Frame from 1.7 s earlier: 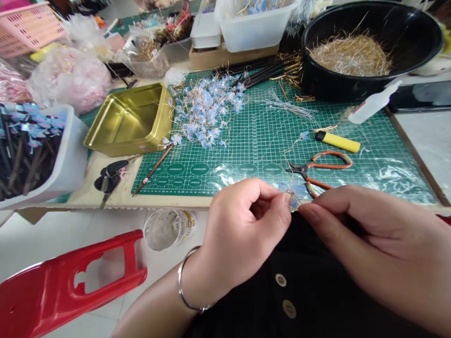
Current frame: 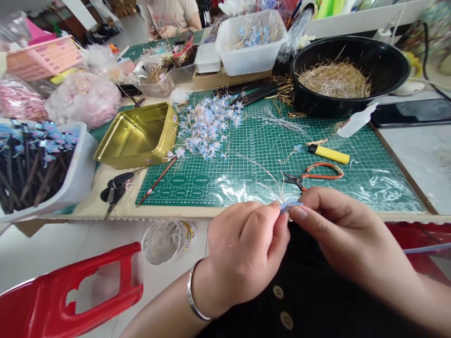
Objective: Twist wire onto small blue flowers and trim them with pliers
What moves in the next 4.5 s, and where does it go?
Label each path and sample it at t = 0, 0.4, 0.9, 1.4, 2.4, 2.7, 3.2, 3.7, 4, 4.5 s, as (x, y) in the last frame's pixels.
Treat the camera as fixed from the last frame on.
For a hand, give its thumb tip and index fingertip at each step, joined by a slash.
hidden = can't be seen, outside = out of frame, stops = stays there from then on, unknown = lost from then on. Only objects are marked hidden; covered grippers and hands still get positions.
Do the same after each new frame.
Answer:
small blue flower with gold wire: (290, 205) (306, 223) (308, 220) (307, 220) (299, 229) (302, 223) (281, 212) (274, 213) (287, 248) (266, 227)
left hand: (280, 212)/(280, 208) (289, 226)/(294, 215) (297, 226)/(298, 230) (299, 223)/(299, 229) (290, 232)/(288, 241) (294, 230)/(295, 230) (286, 212)/(281, 211) (276, 209)/(275, 210) (290, 242)/(289, 239) (271, 226)/(277, 225)
right hand: (286, 208)/(304, 229) (308, 205)/(300, 203) (306, 213)/(310, 225) (305, 217)/(312, 228) (297, 220)/(301, 232) (311, 224)/(308, 234) (303, 232)/(286, 233) (312, 222)/(310, 235) (313, 218)/(315, 228) (319, 219)/(319, 232)

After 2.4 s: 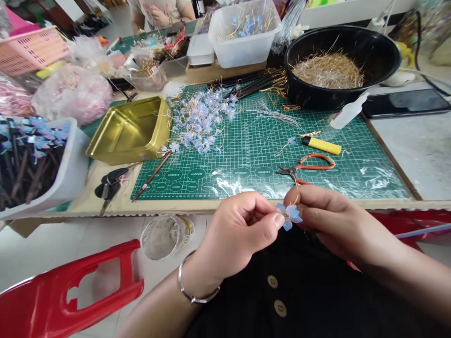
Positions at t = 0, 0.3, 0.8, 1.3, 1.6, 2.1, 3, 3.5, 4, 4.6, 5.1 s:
small blue flower with gold wire: (290, 215) (292, 209) (272, 200) (266, 201) (277, 233) (257, 214) (274, 212) (271, 207) (271, 213) (277, 214) (281, 213)
left hand: (280, 218)/(278, 226) (283, 215)/(285, 216) (276, 198)/(271, 198) (266, 196)/(266, 197) (279, 227)/(278, 223) (261, 212)/(267, 211) (270, 213)/(265, 215) (281, 217)/(269, 211) (275, 212)/(264, 209) (282, 220)/(274, 208) (284, 222)/(276, 208)
right hand: (288, 207)/(292, 219) (300, 209)/(297, 219) (293, 219)/(277, 220) (302, 208)/(300, 221) (303, 205)/(304, 214) (307, 204)/(307, 217) (291, 230)/(293, 249) (282, 220)/(268, 219) (288, 214)/(276, 215) (288, 214)/(304, 231) (286, 219)/(326, 249)

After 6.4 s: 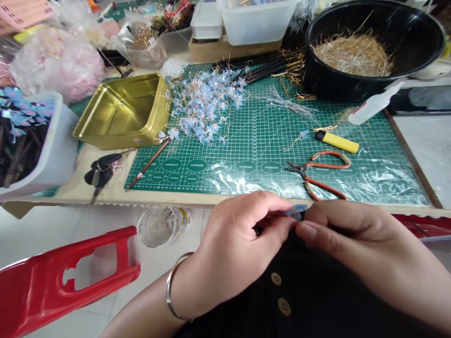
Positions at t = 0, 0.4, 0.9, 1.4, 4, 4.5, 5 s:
small blue flower with gold wire: (297, 211) (298, 205) (296, 198) (306, 205) (285, 204) (290, 208) (296, 207)
left hand: (288, 219)/(295, 210) (285, 211)/(297, 206) (283, 204)/(297, 200) (290, 213)/(308, 206) (281, 199)/(274, 194) (289, 205)/(286, 198) (294, 210)/(289, 201)
right hand: (292, 224)/(327, 256) (294, 211)/(320, 244) (290, 216)/(300, 232) (303, 207)/(314, 227) (333, 243)/(304, 238) (308, 244)/(308, 253) (315, 221)/(321, 233)

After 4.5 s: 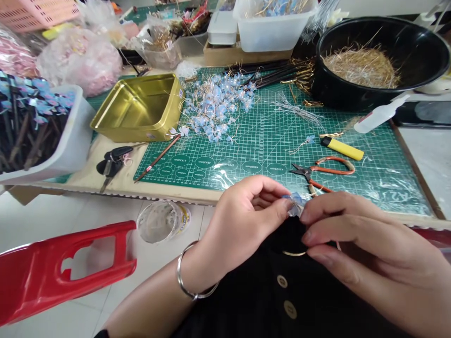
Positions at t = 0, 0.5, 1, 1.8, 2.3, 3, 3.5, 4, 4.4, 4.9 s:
small blue flower with gold wire: (296, 205) (302, 204) (303, 207) (304, 205) (319, 225) (321, 238) (312, 227) (314, 234) (314, 241) (307, 250)
left hand: (294, 202)/(292, 195) (300, 206)/(295, 198) (300, 208)/(299, 201) (296, 210)/(304, 207) (292, 230)/(318, 229) (297, 232)/(329, 231) (304, 222)/(312, 220) (306, 226)/(317, 225) (306, 236)/(315, 234) (296, 246)/(309, 248)
right hand: (312, 237)/(311, 246) (319, 217)/(325, 228) (322, 212)/(327, 227) (318, 216)/(318, 227) (342, 209)/(315, 200) (330, 222)/(317, 229) (317, 217)/(314, 227) (317, 224)/(319, 232) (319, 198)/(320, 205) (303, 230)/(311, 245)

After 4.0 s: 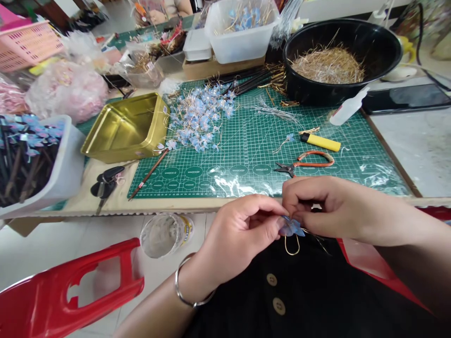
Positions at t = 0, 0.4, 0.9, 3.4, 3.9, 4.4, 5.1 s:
small blue flower with gold wire: (292, 227) (292, 234) (289, 244) (280, 207) (289, 219) (293, 222) (294, 223)
left hand: (284, 221)/(291, 219) (285, 230)/(291, 227) (279, 241)/(289, 241) (285, 210)/(274, 224) (295, 223)/(286, 240) (295, 228)/(291, 241) (282, 230)/(284, 231)
right hand: (296, 217)/(298, 225) (298, 193)/(299, 199) (285, 225)/(294, 238) (316, 203)/(296, 202) (344, 215)/(322, 234) (308, 228)/(314, 250) (304, 224)/(326, 256)

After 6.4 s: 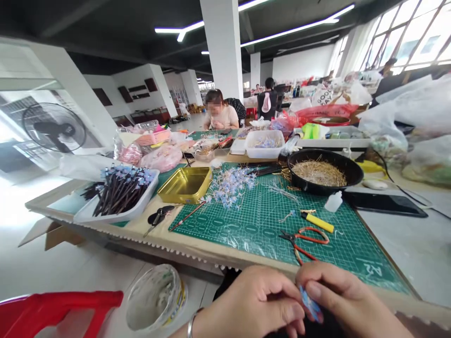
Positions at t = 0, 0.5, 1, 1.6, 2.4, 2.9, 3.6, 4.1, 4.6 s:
small blue flower with gold wire: (309, 302) (281, 267) (261, 242) (261, 229) (272, 238) (275, 232) (279, 225) (256, 196) (255, 197)

